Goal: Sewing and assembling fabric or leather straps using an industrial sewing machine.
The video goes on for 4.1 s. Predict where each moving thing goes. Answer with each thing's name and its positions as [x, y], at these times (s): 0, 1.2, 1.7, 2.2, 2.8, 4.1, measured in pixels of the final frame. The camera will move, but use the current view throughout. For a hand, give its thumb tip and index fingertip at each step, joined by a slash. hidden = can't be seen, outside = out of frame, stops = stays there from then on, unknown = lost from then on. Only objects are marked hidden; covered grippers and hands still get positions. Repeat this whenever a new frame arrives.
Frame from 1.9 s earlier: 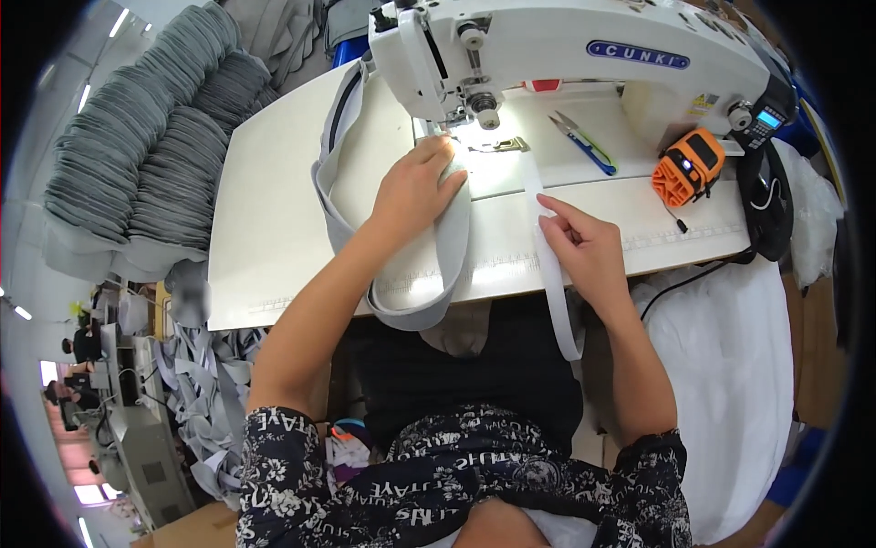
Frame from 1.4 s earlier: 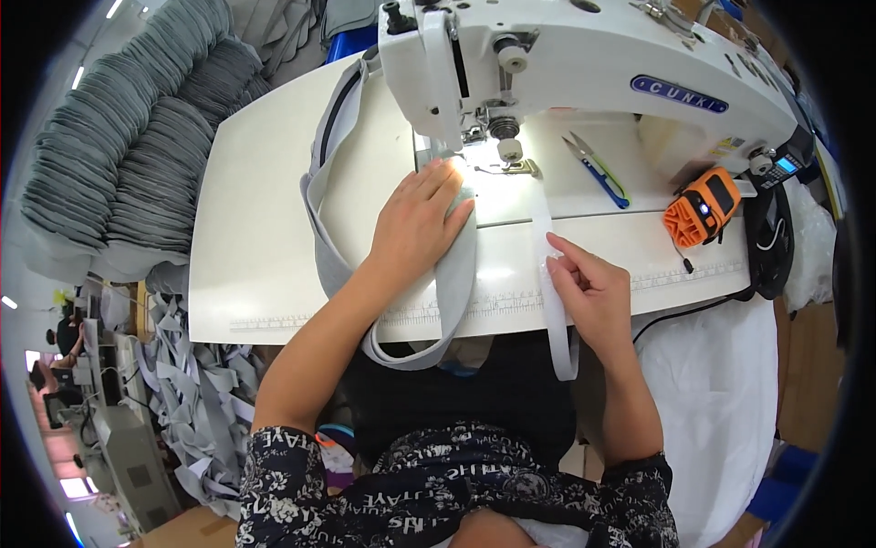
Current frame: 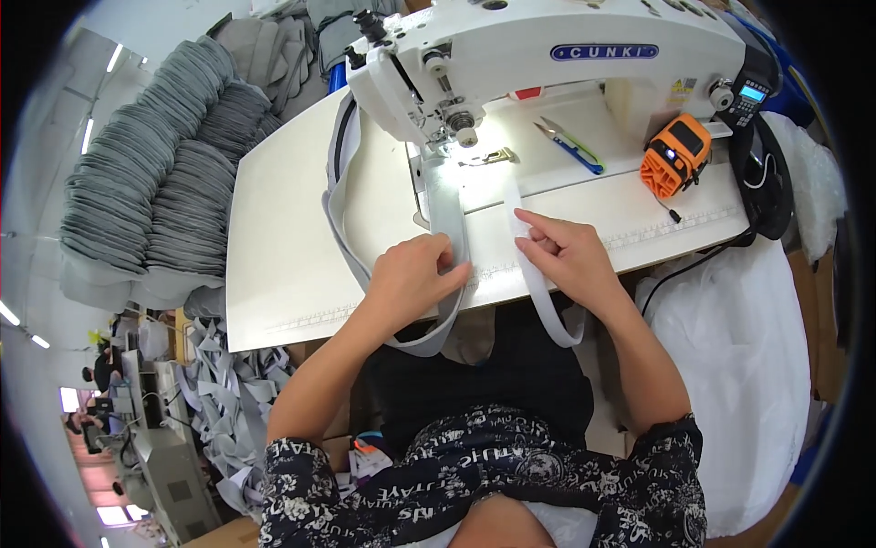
grey fabric loop with zipper: [446, 219] [438, 273] [442, 288] [444, 292] [448, 297] [449, 282]
white foam strip: [534, 274] [486, 334] [498, 329] [507, 348] [506, 360] [498, 380]
left hand: [463, 266]/[438, 269] [453, 363]/[431, 365] [464, 388]/[443, 396] [464, 395]/[453, 393] [470, 395]/[465, 385] [456, 323]/[452, 339]
right hand: [523, 246]/[518, 214] [454, 258]/[459, 227] [459, 266]/[463, 249] [467, 309]/[463, 275] [472, 316]/[496, 331] [488, 329]/[480, 312]

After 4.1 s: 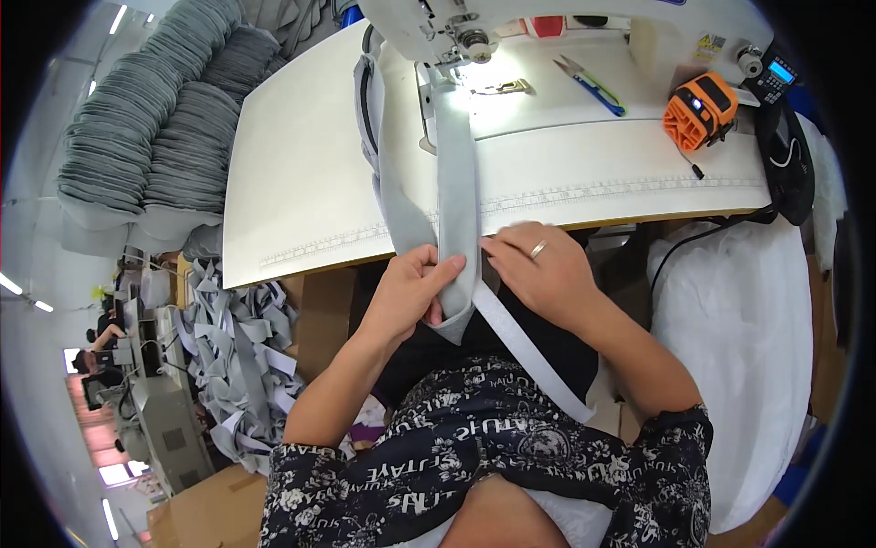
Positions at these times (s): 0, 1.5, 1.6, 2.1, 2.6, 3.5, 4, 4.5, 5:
grey fabric loop with zipper: [457, 212] [473, 205] [469, 203] [458, 214] [465, 224] [460, 154] [461, 182] [460, 176] [456, 171]
white foam strip: [502, 323] [519, 336] [515, 337] [511, 330] [511, 320] [516, 299] [514, 294] [510, 287] [496, 291]
left hand: [461, 257]/[457, 276] [480, 127]/[460, 111] [471, 125]/[452, 116] [462, 121]/[443, 117] [466, 166]/[444, 163] [472, 204]/[463, 204] [471, 237]/[459, 237] [466, 229]/[463, 226] [462, 223]/[457, 222]
right hand: [496, 266]/[488, 247] [521, 284]/[510, 258] [518, 283]/[509, 259] [503, 273]/[491, 251] [502, 204]/[490, 181] [482, 190]/[472, 154] [480, 183]/[470, 152] [496, 252]/[489, 234] [502, 262]/[483, 241]

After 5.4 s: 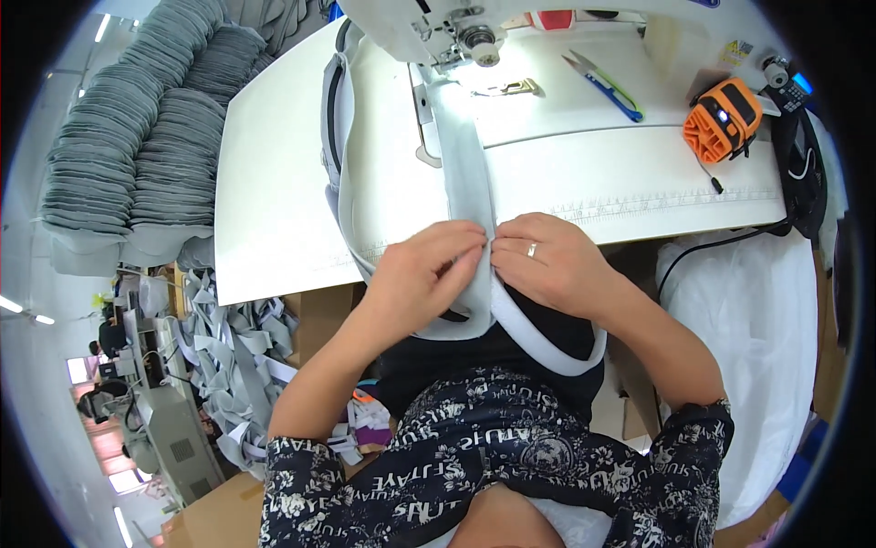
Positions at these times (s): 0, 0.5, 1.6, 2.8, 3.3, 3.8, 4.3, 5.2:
grey fabric loop with zipper: [468, 192] [471, 188] [479, 202] [460, 179] [482, 243] [483, 250] [475, 233] [481, 243]
white foam strip: [512, 316] [519, 308] [534, 294] [544, 239] [541, 282] [541, 282] [541, 282] [505, 351]
left hand: [470, 256]/[477, 238] [462, 277]/[469, 265] [465, 112]/[432, 91] [379, 196]/[353, 209] [478, 415]/[476, 393] [500, 414]/[474, 406] [498, 320]/[457, 317] [483, 344]/[470, 340]
right hand: [510, 274]/[501, 256] [516, 271]/[497, 243] [531, 264]/[513, 241] [489, 140]/[476, 127] [505, 319]/[502, 317] [509, 305]/[486, 304] [484, 351]/[478, 345] [505, 302]/[510, 302]

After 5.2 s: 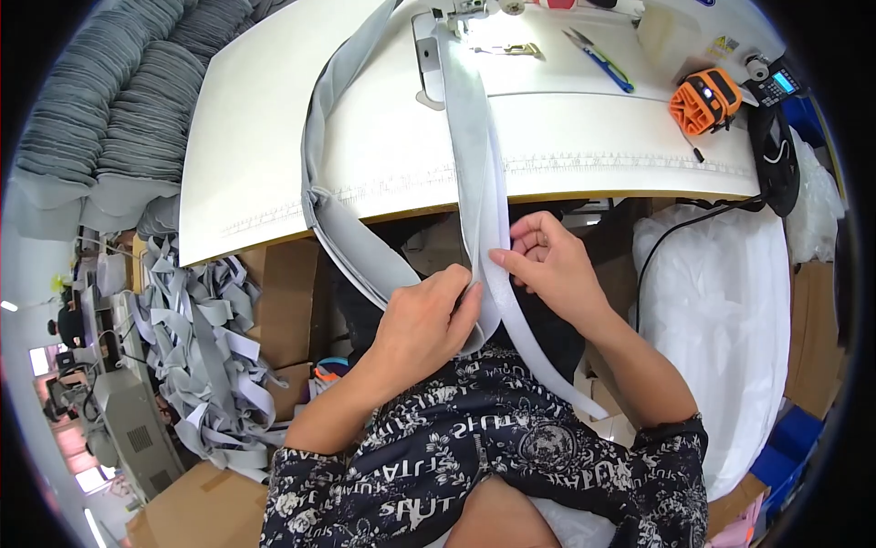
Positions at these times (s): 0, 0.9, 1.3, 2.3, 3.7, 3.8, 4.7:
grey fabric loop with zipper: [474, 192] [470, 195] [467, 184] [474, 174] [472, 179] [471, 170] [486, 208]
white foam strip: [506, 295] [519, 339] [531, 334] [541, 282] [538, 180] [537, 177] [554, 283]
left hand: [476, 295]/[461, 291] [464, 254]/[448, 233] [470, 242]/[472, 242] [472, 100]/[449, 71] [472, 112]/[466, 93] [464, 97]/[460, 83] [467, 368]/[478, 327]
right hand: [496, 254]/[498, 257] [484, 254]/[485, 280] [508, 256]/[497, 232] [528, 276]/[511, 251] [506, 150]/[499, 134] [501, 123]/[498, 114] [503, 290]/[503, 280]

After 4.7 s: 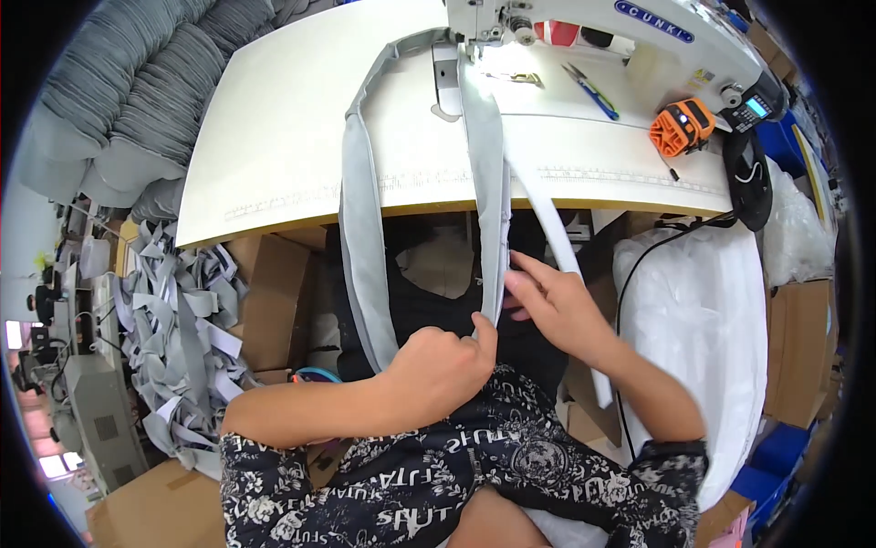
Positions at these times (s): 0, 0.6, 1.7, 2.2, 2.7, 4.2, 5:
grey fabric loop with zipper: [489, 212] [483, 194] [490, 207] [483, 209] [476, 210] [480, 195] [471, 185]
white foam strip: [564, 253] [564, 253] [526, 317] [528, 331] [528, 330] [546, 261] [547, 171]
left hand: [462, 364]/[474, 324] [500, 263]/[460, 250] [488, 266]/[475, 267] [493, 277]/[486, 266] [469, 222]/[462, 235] [488, 141]/[449, 98] [479, 142]/[457, 94]
right hand: [501, 286]/[499, 282] [476, 289]/[474, 269] [508, 255]/[512, 252] [493, 253]/[485, 251] [492, 227]/[481, 253] [516, 267]/[511, 249] [511, 176]/[503, 160]

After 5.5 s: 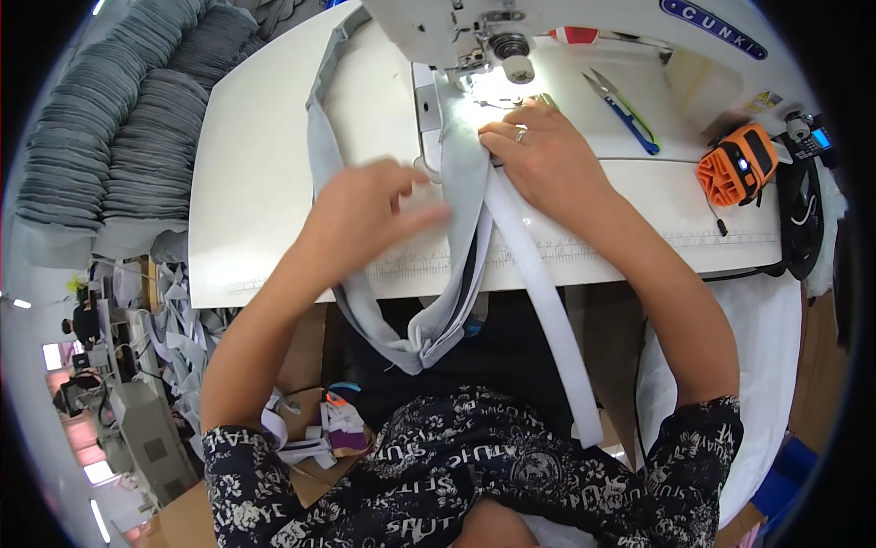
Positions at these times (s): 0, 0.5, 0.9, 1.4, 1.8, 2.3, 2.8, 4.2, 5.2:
grey fabric loop with zipper: [464, 212] [473, 210] [474, 205] [469, 201] [454, 184] [455, 144] [461, 142] [460, 187] [460, 207]
white foam strip: [546, 301] [556, 289] [563, 286] [552, 298] [456, 332] [469, 328] [469, 349] [459, 336] [485, 324]
left hand: [435, 197]/[417, 161] [241, 296]/[239, 290] [399, 306]/[384, 285] [356, 409]/[343, 379] [444, 299]/[429, 296] [472, 208]/[454, 169] [466, 185]/[467, 181] [449, 161]/[432, 149] [472, 148]/[437, 113]
right hand: [505, 152]/[493, 142] [512, 150]/[498, 134] [512, 148]/[491, 126] [512, 156]/[495, 131] [495, 240]/[473, 216] [507, 249]/[486, 219] [499, 247]/[480, 225] [493, 163]/[486, 150] [507, 152]/[496, 140]

